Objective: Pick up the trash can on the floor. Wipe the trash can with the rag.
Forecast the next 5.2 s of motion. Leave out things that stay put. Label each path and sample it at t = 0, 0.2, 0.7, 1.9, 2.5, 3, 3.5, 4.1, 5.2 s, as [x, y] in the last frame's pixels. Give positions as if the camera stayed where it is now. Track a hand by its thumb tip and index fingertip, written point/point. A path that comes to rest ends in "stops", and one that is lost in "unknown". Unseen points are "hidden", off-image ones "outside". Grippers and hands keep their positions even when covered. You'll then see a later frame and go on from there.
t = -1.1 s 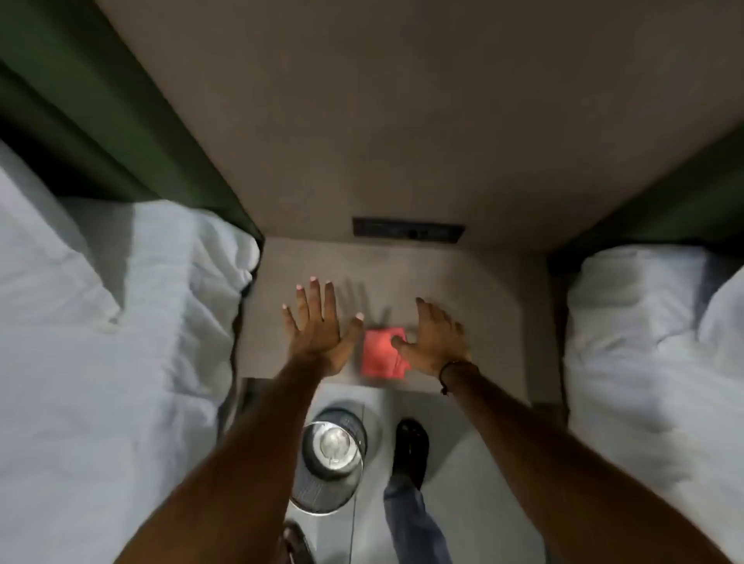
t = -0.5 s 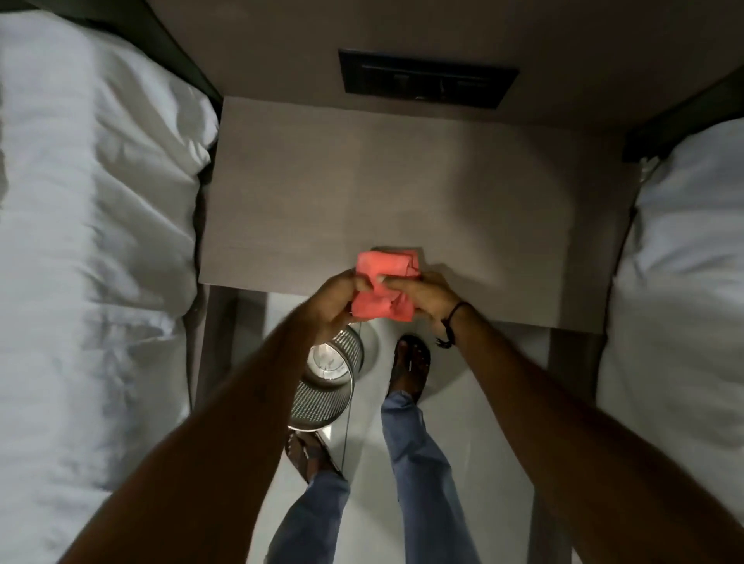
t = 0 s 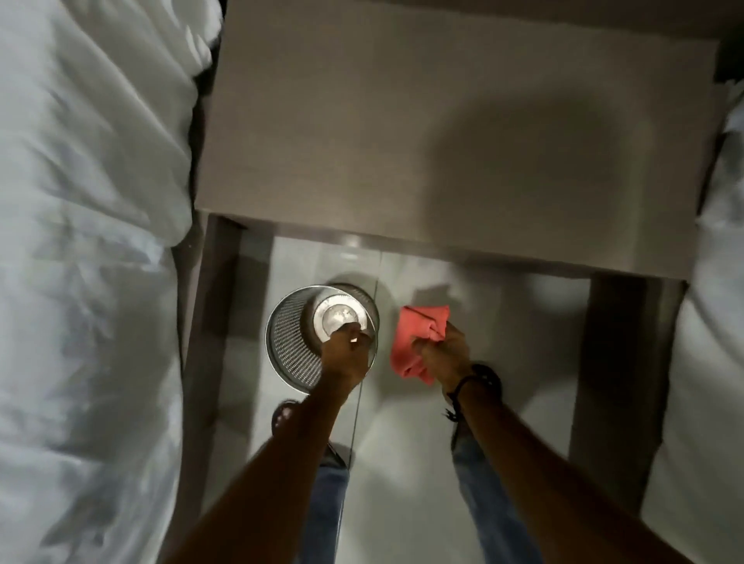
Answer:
red folded rag: [416, 340] [402, 360] [348, 348] [309, 373] [304, 348] [302, 385] [295, 378] [300, 365] [376, 343]
perforated steel trash can: [322, 335] [325, 339] [342, 343] [346, 377] [331, 367] [330, 392] [324, 358] [325, 382] [313, 348]
left hand: [361, 335]/[362, 334] [377, 337]/[378, 346] [306, 366]/[311, 333] [278, 334]/[320, 335] [279, 346]/[324, 341] [260, 347]/[316, 345] [250, 331]/[315, 334] [258, 346]/[305, 343] [358, 386]/[362, 345]
right hand: [415, 348]/[412, 327] [400, 370]/[393, 351] [351, 354]/[349, 342] [314, 389]/[303, 358] [309, 359]/[299, 328] [306, 400]/[297, 370] [303, 395]/[293, 362] [307, 376]/[298, 343] [361, 344]/[371, 331]

